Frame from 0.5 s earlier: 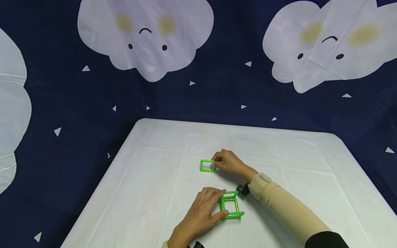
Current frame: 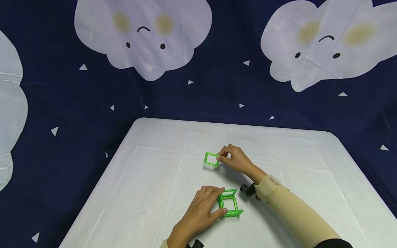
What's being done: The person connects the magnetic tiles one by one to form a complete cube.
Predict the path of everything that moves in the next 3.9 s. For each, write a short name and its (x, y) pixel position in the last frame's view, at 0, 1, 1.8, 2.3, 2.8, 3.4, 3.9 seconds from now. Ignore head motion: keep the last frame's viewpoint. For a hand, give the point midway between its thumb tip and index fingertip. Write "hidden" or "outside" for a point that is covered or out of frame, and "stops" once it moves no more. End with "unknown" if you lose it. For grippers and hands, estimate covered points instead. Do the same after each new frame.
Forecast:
green square magnetic tile: (212, 160) (236, 170) (246, 187) (246, 195) (245, 198) (243, 200) (242, 202)
right hand: (218, 158) (242, 172) (252, 191) (252, 198) (251, 201) (248, 204) (247, 207)

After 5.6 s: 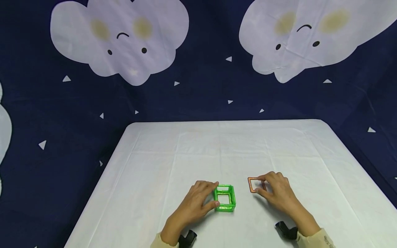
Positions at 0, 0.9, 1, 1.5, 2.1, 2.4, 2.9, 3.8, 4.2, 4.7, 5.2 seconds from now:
orange square magnetic tile: (257, 185) (256, 185) (256, 185) (257, 185) (255, 180) (252, 178) (244, 182) (227, 189) (225, 191) stops
right hand: (258, 186) (262, 185) (262, 185) (262, 186) (261, 183) (259, 182) (250, 186) (233, 193) (230, 195) stops

